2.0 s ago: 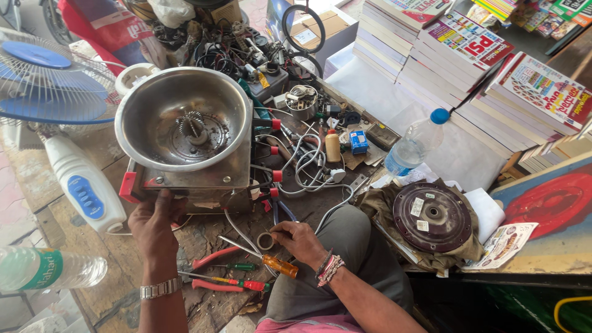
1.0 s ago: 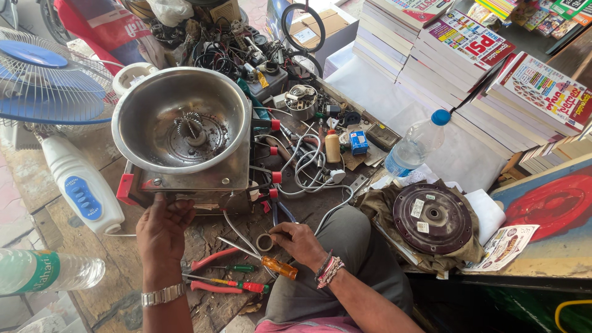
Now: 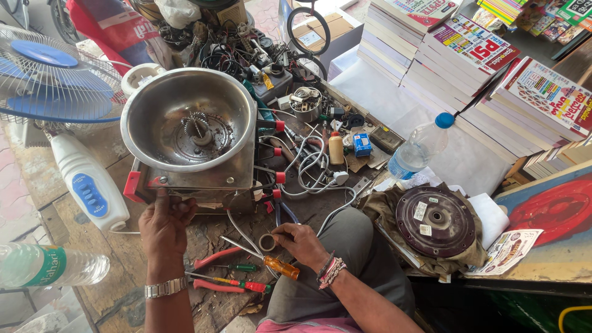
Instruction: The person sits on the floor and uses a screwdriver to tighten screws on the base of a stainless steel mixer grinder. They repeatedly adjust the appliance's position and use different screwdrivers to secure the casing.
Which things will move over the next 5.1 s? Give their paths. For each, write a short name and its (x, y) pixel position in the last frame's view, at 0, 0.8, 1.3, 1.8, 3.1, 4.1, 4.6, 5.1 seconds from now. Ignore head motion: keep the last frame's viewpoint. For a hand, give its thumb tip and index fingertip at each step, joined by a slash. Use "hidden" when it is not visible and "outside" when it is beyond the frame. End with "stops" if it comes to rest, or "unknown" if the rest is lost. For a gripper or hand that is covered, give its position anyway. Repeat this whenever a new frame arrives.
small green screwdriver: (242, 267) (242, 267) (242, 267) (242, 267) (200, 282) (149, 232) (134, 225) (158, 210)
left hand: (160, 192)/(173, 201) (171, 191)/(178, 196) (163, 193)/(176, 198) (170, 218)/(178, 220) (157, 277)/(157, 275) (126, 251)/(126, 248) (103, 246)/(110, 245) (134, 228)/(143, 231)
right hand: (275, 238)/(273, 233) (275, 239)/(273, 233) (277, 240)/(274, 235) (262, 236)/(261, 230) (194, 274)/(189, 268) (242, 242)/(243, 221) (238, 249)/(238, 233) (237, 252)/(234, 240)

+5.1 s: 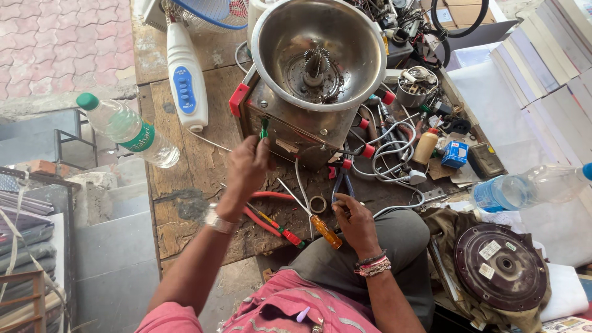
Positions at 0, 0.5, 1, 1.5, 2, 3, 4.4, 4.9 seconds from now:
small green screwdriver: (264, 131) (262, 130) (265, 133) (253, 138) (257, 137) (275, 182) hidden hidden
left hand: (262, 140)/(265, 147) (266, 134)/(268, 145) (270, 139)/(274, 146) (255, 147)/(255, 145) (265, 139)/(261, 147) (268, 177)/(265, 171) (277, 145)/(277, 146) (283, 155)/(284, 152)

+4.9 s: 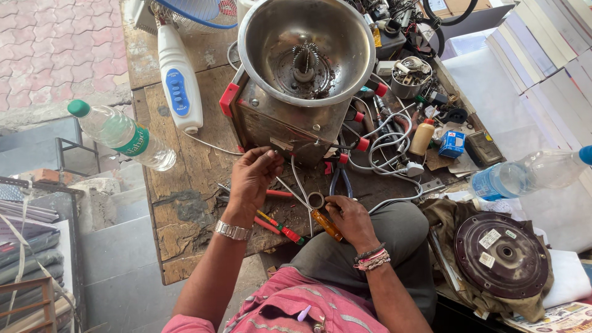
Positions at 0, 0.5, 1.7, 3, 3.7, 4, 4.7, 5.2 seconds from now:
stainless steel mixer grinder: (298, 81) (298, 81) (298, 81) (298, 81) (312, 74) (314, 73) stops
left hand: (268, 152)/(270, 149) (245, 131)/(247, 131) (242, 120)/(249, 125) (238, 124)/(246, 129) (273, 117)/(278, 123) (280, 117)/(280, 123) (279, 113)/(289, 119) (288, 117)/(288, 121)
right hand: (327, 207)/(328, 199) (322, 208)/(323, 199) (320, 208)/(322, 199) (324, 217)/(324, 209) (353, 208)/(352, 201) (356, 209)/(354, 201) stops

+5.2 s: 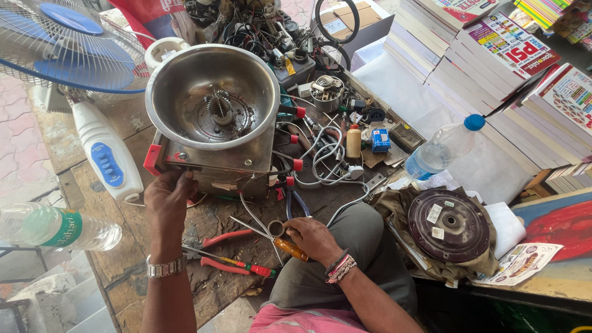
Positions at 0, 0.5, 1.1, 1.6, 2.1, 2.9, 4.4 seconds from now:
left hand: (188, 171)/(192, 173) (185, 168)/(199, 172) (185, 168)/(194, 176) (198, 173)/(189, 174) (202, 170)/(203, 178) (198, 172)/(186, 173) (194, 172)/(200, 179)

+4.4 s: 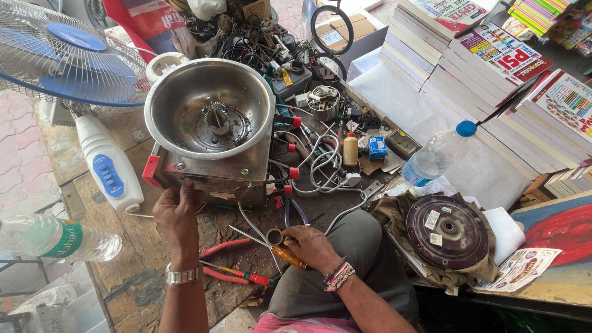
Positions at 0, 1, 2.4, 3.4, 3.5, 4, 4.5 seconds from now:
stainless steel mixer grinder: (211, 132) (208, 131) (210, 129) (190, 142) (187, 144) (184, 139) (175, 142)
left hand: (187, 180)/(193, 187) (172, 177)/(188, 185) (202, 211)/(198, 206) (142, 187)/(130, 180) (138, 190)/(108, 173) (161, 200)/(145, 186) (149, 178)/(117, 160)
right hand: (285, 241)/(284, 233) (283, 239)/(281, 232) (281, 235)/(280, 229) (261, 187)/(269, 170) (261, 185)/(267, 172) (268, 148)/(272, 140) (271, 196)/(276, 186)

